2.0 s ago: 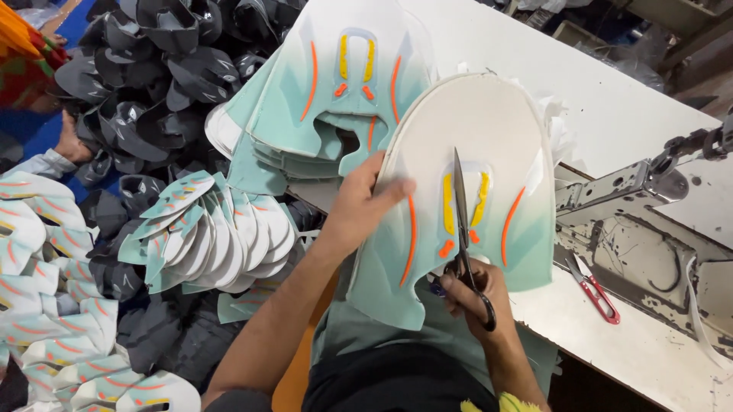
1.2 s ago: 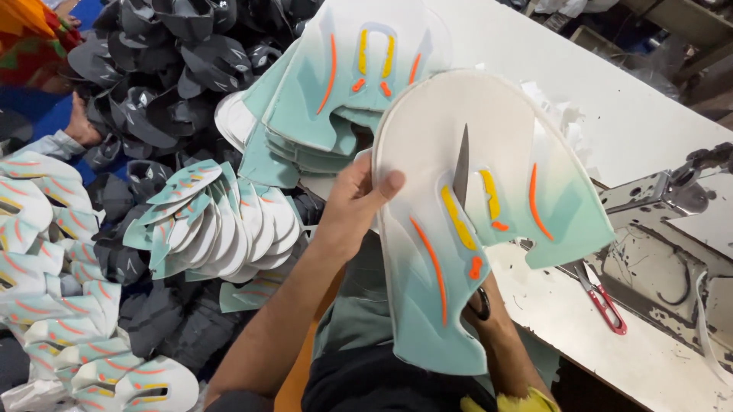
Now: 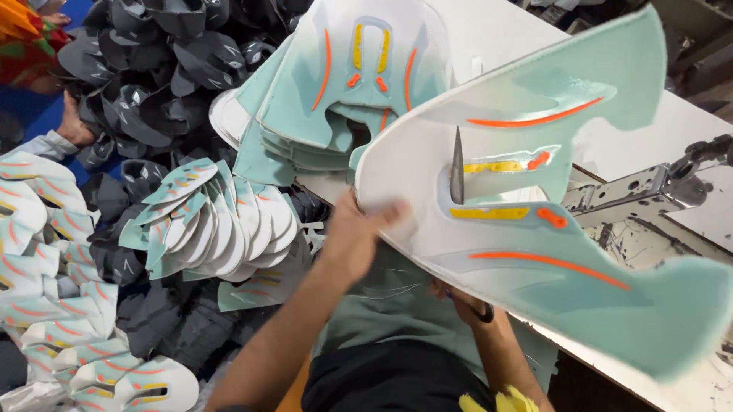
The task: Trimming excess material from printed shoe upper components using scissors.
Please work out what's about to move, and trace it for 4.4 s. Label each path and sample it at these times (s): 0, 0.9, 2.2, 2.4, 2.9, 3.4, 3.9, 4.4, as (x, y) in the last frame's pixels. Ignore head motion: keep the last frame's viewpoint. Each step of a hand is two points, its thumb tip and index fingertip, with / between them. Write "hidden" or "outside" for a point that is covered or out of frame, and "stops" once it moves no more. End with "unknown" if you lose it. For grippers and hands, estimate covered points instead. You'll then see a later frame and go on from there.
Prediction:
large black-handled scissors: (459, 200) (472, 179) (474, 230) (474, 228) (482, 220) (473, 219) (462, 236) (471, 239)
mint and white shoe upper: (493, 190) (478, 154) (472, 242) (470, 245) (448, 250) (453, 249) (72, 131) (222, 194)
left hand: (402, 201)/(397, 178) (428, 205)/(425, 174) (426, 231)/(432, 218) (423, 230)/(431, 216) (416, 221)/(430, 199) (414, 228)/(421, 198) (104, 176)/(44, 184) (335, 92)/(264, 48)
right hand: (458, 273)/(452, 260) (458, 283)/(449, 270) (461, 285)/(457, 282) (463, 285)/(459, 283) (460, 271)/(457, 274) (457, 262)/(453, 269) (447, 256)/(444, 271) (451, 259)/(448, 272)

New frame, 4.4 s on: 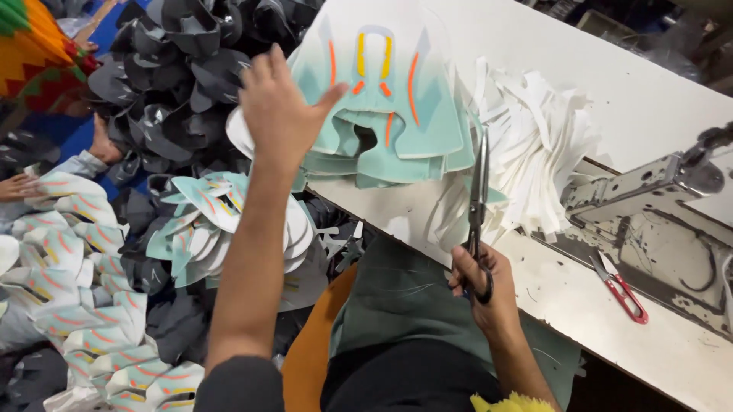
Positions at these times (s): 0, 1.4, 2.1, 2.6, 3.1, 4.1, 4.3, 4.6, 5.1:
large black-handled scissors: (476, 225) (467, 229) (477, 237) (471, 238) (459, 239) (462, 242) (464, 239) (464, 241) (470, 242)
mint and white shoe upper: (373, 58) (435, 139) (467, 143) (469, 157) (462, 159) (471, 177) (470, 177) (469, 189) (473, 206)
left hand: (336, 84)/(264, 44) (414, 202)/(416, 182) (412, 182)/(410, 156) (411, 184)/(410, 157) (413, 158)/(398, 120) (418, 172)/(406, 141) (420, 178)/(409, 149) (422, 190)/(413, 160) (429, 182)/(424, 159)
right hand: (457, 246)/(454, 259) (449, 272)/(452, 260) (470, 280)/(470, 279) (460, 277)/(463, 278) (457, 278)/(444, 279) (447, 274)/(449, 276) (450, 275)/(453, 279) (450, 275)/(453, 279) (454, 274)/(448, 271)

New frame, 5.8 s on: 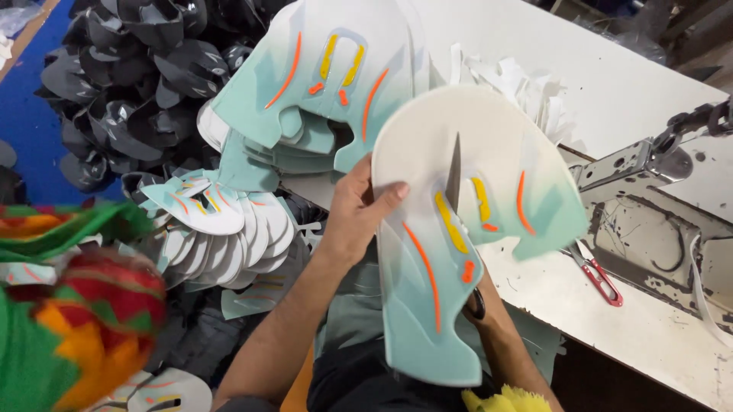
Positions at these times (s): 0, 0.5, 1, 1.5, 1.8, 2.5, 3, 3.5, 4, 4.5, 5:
large black-handled scissors: (457, 217) (466, 196) (468, 196) (461, 200) (461, 204) (473, 202) (465, 191) (468, 204) (468, 214) (477, 217) (475, 205)
mint and white shoe upper: (465, 212) (492, 203) (503, 186) (495, 191) (494, 197) (497, 178) (471, 161) (474, 180) (476, 197) (482, 228) (441, 235)
left hand: (404, 187)/(404, 156) (408, 189)/(405, 155) (407, 175)/(400, 141) (405, 181)/(394, 148) (406, 181)/(393, 151) (422, 206)/(417, 166) (422, 200)/(420, 179) (424, 196)/(426, 179) (428, 212)/(432, 198) (431, 225)/(438, 213) (403, 210)/(414, 188)
right hand: (450, 270)/(455, 250) (446, 269)/(443, 257) (453, 277)/(447, 274) (450, 282)/(439, 274) (445, 282)/(438, 277) (449, 270)/(451, 255) (449, 275)/(448, 276) (451, 276)/(447, 277) (459, 277)/(455, 277) (461, 273)/(458, 272) (459, 272)/(457, 271)

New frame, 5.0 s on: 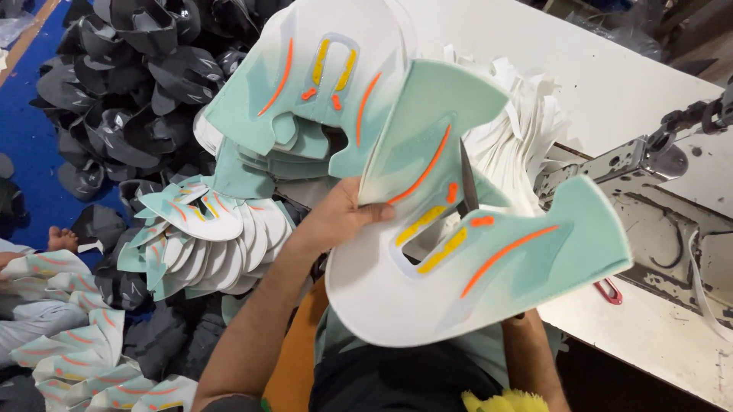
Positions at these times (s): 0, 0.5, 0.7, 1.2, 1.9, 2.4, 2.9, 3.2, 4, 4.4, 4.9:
large black-handled scissors: (470, 206) (466, 212) (466, 210) (441, 231) (455, 223) (455, 226) (446, 216) (448, 217) (461, 231) (466, 234) (465, 245)
mint and white shoe upper: (432, 238) (433, 246) (436, 247) (277, 140) (216, 204) stops
mint and white shoe upper: (332, 66) (332, 66) (332, 66) (332, 66) (332, 66) (281, 32) (371, 103) (398, 123) (420, 143) (439, 147) (454, 160)
left hand: (394, 214)/(405, 192) (398, 223)/(407, 204) (399, 224)/(406, 201) (214, 169)/(181, 151) (270, 88)/(185, 45) (256, 121)/(216, 104) (362, 185)/(356, 161) (389, 196)/(385, 175) (407, 210)/(405, 187) (405, 204)/(406, 186) (402, 203)/(401, 182)
right hand: (456, 274)/(454, 272) (441, 264)/(440, 261) (438, 265)/(438, 261) (430, 263)/(433, 267) (437, 254)/(438, 264) (439, 259)/(439, 268) (427, 283)/(417, 273) (434, 283)/(434, 260) (441, 270)/(442, 255) (457, 275)/(457, 272) (459, 287)/(451, 277)

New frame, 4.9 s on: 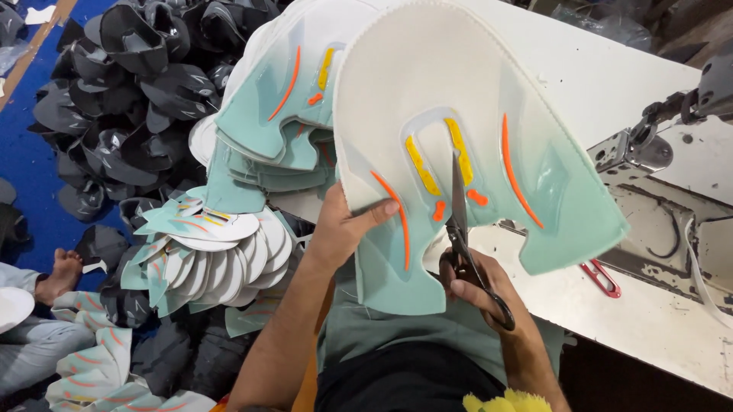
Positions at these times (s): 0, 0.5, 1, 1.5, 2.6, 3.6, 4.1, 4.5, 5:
large black-handled scissors: (459, 243) (455, 244) (457, 242) (456, 249) (456, 234) (440, 194) (444, 199) (447, 204) (453, 195)
mint and white shoe upper: (441, 159) (444, 169) (449, 184) (452, 202) (456, 214) (466, 200) (471, 196) (474, 197) (467, 165)
left hand: (393, 205)/(390, 184) (394, 210)/(396, 195) (398, 220)/(401, 199) (402, 195)/(389, 152) (410, 212)/(401, 170) (392, 205)/(389, 178) (386, 200)/(377, 167) (389, 212)/(384, 184) (405, 220)/(397, 181)
right hand: (455, 285)/(447, 276) (451, 287)/(451, 283) (446, 284)/(451, 284) (445, 284)/(442, 284) (441, 278)/(434, 266) (432, 269)/(427, 255) (429, 274)/(427, 271) (443, 278)/(438, 274) (443, 275)/(437, 271)

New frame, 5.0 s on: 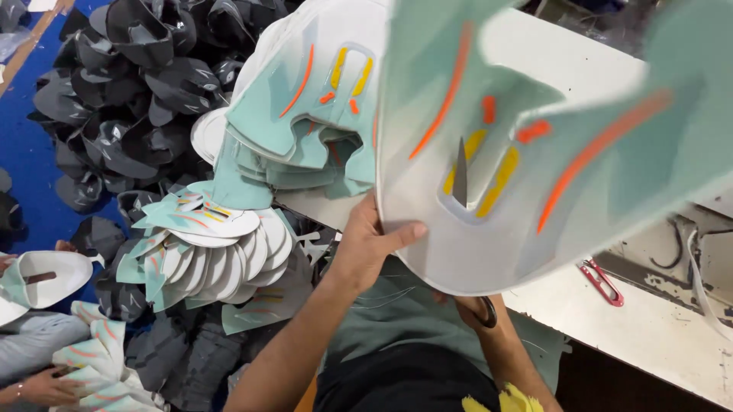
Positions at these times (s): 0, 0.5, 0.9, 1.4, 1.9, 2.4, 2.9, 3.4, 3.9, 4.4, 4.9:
large black-handled scissors: (460, 200) (463, 195) (465, 209) (463, 221) (468, 225) (466, 216) (460, 222) (456, 232) (463, 229) (472, 233) (452, 242)
mint and white shoe upper: (482, 172) (470, 166) (474, 185) (475, 205) (472, 238) (436, 245) (429, 257) (139, 117) (197, 225) stops
mint and white shoe upper: (350, 72) (350, 72) (350, 72) (350, 72) (350, 72) (350, 72) (350, 72) (350, 72) (350, 72) (343, 74) (346, 97)
left hand: (417, 223)/(410, 184) (425, 214)/(419, 185) (423, 205)/(422, 188) (423, 220)/(424, 200) (420, 239)/(427, 225) (395, 223)/(405, 201) (391, 234)/(402, 211) (121, 172)/(82, 163) (262, 149)/(191, 120) (285, 102)/(238, 77) (346, 182)/(337, 158)
right hand: (448, 280)/(442, 276) (453, 281)/(450, 279) (455, 288)/(453, 288) (459, 286)/(458, 288) (461, 284)/(462, 287) (459, 281)/(460, 285) (444, 268)/(449, 275) (439, 263)/(445, 274) (446, 257)/(447, 270) (455, 258)/(455, 272) (441, 275)/(438, 281)

